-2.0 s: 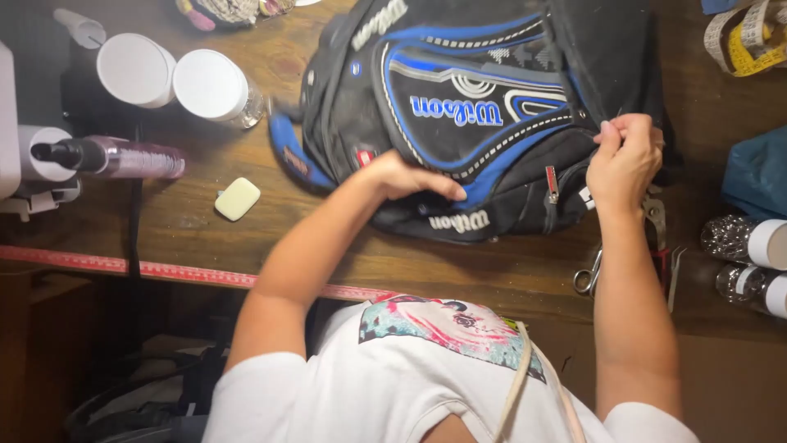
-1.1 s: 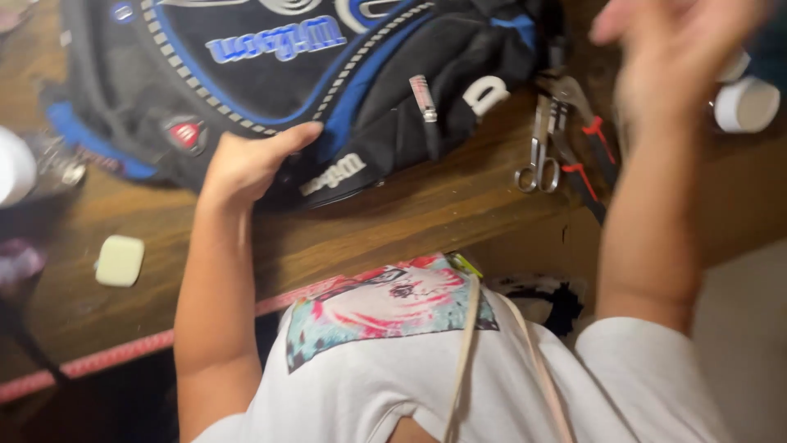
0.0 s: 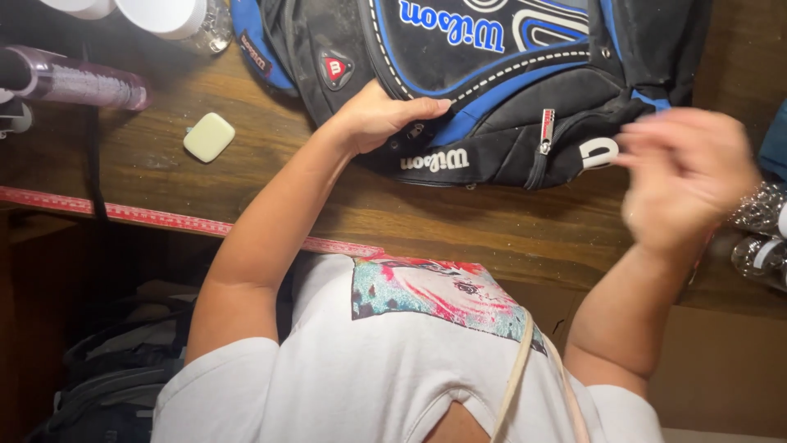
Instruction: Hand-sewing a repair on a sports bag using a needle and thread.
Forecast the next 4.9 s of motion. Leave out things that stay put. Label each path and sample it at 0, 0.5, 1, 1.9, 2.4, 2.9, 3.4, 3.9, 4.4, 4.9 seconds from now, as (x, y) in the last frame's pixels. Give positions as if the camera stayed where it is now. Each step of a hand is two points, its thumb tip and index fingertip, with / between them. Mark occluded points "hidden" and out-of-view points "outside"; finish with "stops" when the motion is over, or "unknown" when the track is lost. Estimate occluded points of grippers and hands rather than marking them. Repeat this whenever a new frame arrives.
sewing needle with thread: (615, 139) (469, 112) (471, 112) (468, 113) (473, 112) (474, 112) (477, 114) (477, 114) (475, 110) (473, 108)
left hand: (445, 106)/(449, 79) (443, 108)/(449, 86) (443, 111)/(448, 84) (444, 123)/(450, 88) (444, 114)/(450, 87) (445, 115)/(449, 87) (445, 114)/(450, 87) (445, 114)/(450, 88) (446, 116)/(450, 88) (459, 111)/(459, 74)
right hand: (639, 127)/(638, 132) (491, 99)/(481, 105) (492, 102)/(482, 109) (512, 123)/(497, 132) (492, 101)/(487, 112) (518, 116)/(499, 126) (507, 106)/(491, 120) (505, 104)/(490, 117) (512, 123)/(497, 124) (478, 101)/(478, 101)

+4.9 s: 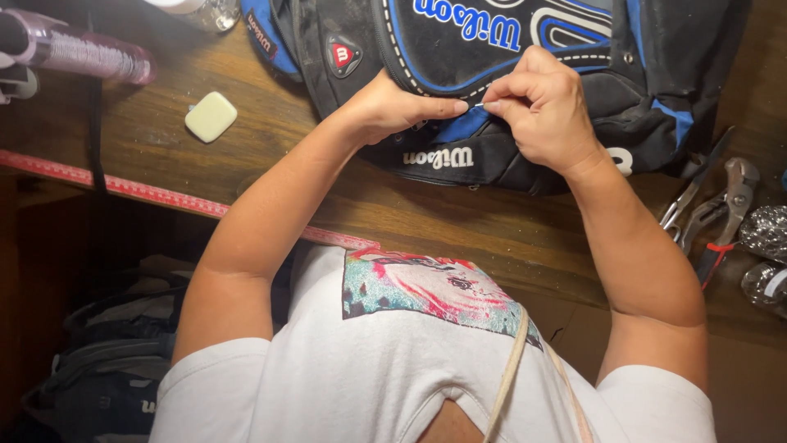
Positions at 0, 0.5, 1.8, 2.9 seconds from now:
sewing needle with thread: (480, 106) (483, 104) (485, 103) (496, 101)
left hand: (463, 108)/(467, 69) (464, 106)/(463, 71) (468, 106)/(456, 93) (449, 103)/(464, 76)
right hand: (485, 99)/(485, 99) (490, 98)/(488, 95) (489, 101)/(493, 94) (514, 91)/(523, 101)

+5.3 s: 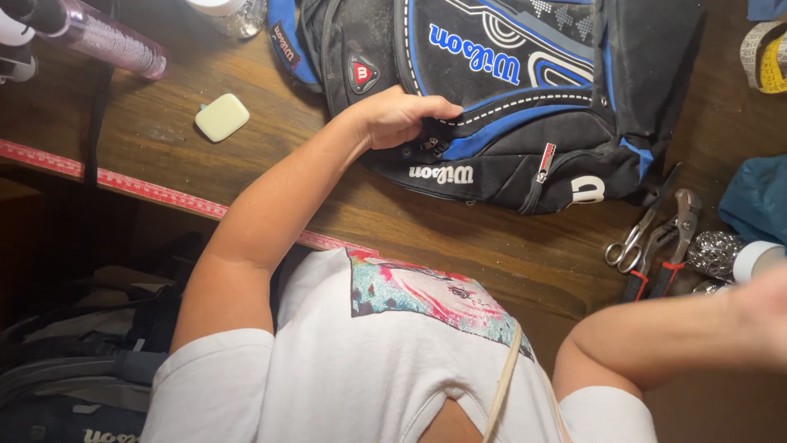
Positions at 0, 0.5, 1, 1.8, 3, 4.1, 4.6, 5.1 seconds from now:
black and blue Wilson backpack: (494, 76) (489, 77) (496, 85) (492, 84) (494, 88) (497, 86) (491, 93) (503, 76)
sewing needle with thread: hidden hidden (502, 141) (484, 137) (429, 217) (485, 139) (490, 137) (492, 146)
left hand: (458, 113)/(465, 106) (462, 140)/(466, 115) (473, 142)/(472, 118) (475, 140)/(474, 115) (466, 144)/(471, 111) (452, 138)/(449, 100) (467, 161)/(455, 139) (451, 152)/(443, 153)

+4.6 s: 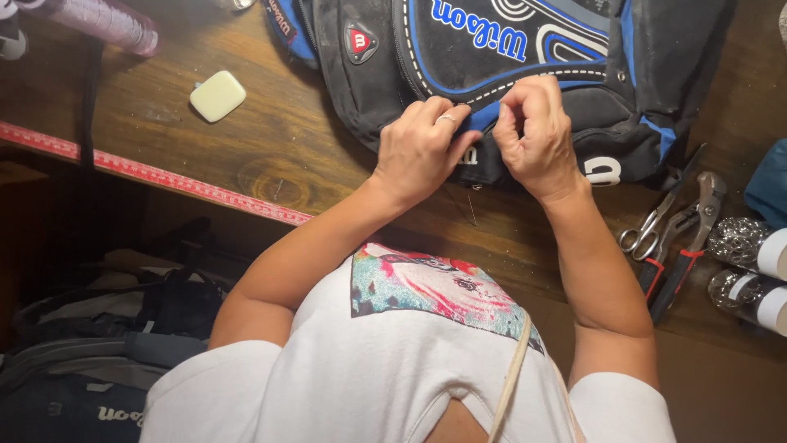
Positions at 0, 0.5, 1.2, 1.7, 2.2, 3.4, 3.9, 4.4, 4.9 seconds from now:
black and blue Wilson backpack: (502, 54) (515, 33) (515, 33) (515, 33) (515, 33) (528, 29) (525, 36) (527, 32) (521, 43)
sewing needle with thread: (499, 105) (502, 115) (455, 131) (435, 129) (431, 113) hidden hidden hidden (529, 79)
left hand: (475, 133)/(462, 109) (457, 122)/(449, 123) (442, 166)/(442, 170) (388, 58)/(394, 8) outside (457, 112)/(432, 63) (479, 84)/(469, 52) (478, 86)/(471, 66) (488, 105)/(485, 69)
right hand: (507, 106)/(509, 106) (507, 112)/(507, 108) (467, 129)/(458, 127) (446, 122)/(442, 126) (431, 115)/(432, 116) (674, 381)/(639, 352) unknown

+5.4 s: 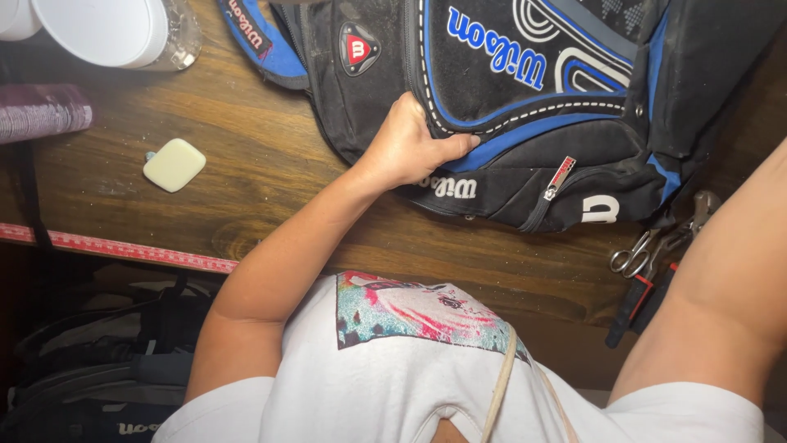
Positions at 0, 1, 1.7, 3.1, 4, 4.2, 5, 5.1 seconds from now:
sewing needle with thread: (517, 134) (501, 167) (497, 145) (486, 147) (495, 140) (493, 141) (486, 141) (481, 143)
left hand: (472, 138)/(474, 113) (471, 152)/(468, 142) (480, 152)/(476, 103) (470, 151)/(467, 115) (472, 149)/(473, 101) stops
right hand: (691, 2)/(665, 60) (518, 153)/(512, 160) (539, 124)/(509, 137) (535, 127)/(523, 156) (556, 127)/(507, 135) (559, 130)/(511, 139) (538, 127)/(517, 143) (526, 128)/(515, 149)

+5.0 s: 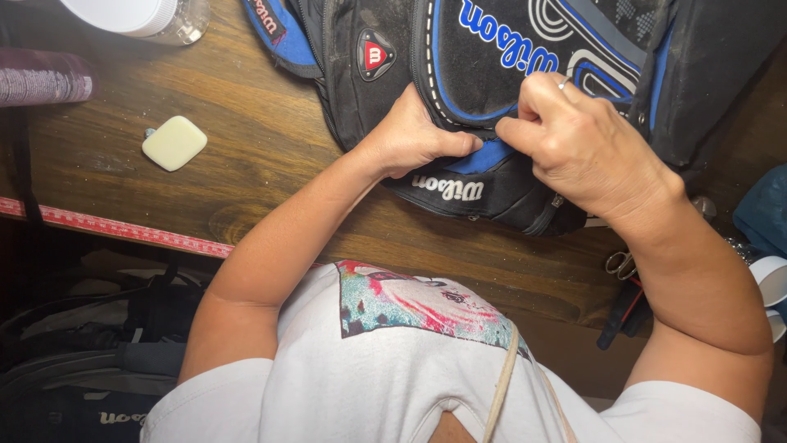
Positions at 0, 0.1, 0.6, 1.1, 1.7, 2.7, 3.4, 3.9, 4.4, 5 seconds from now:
sewing needle with thread: (493, 132) (488, 133) (498, 141) (498, 139) (500, 142) (498, 148) (464, 162) (363, 248) (430, 234) (499, 218)
left hand: (480, 140)/(479, 87) (479, 140)/(480, 85) (478, 143)/(481, 93) (480, 141)/(476, 89) (485, 141)/(475, 93) (477, 141)/(484, 100) (464, 141)/(465, 120) (477, 144)/(490, 102) (483, 145)/(478, 107) (484, 141)/(476, 97)
right hand: (545, 120)/(523, 134) (534, 120)/(522, 141) (512, 125)/(508, 131) (507, 128)/(509, 127) (504, 133)/(511, 131) (503, 132)/(517, 142) (499, 152)/(486, 164) (379, 244)/(376, 234) (549, 442)/(536, 420) (502, 220)/(518, 210)

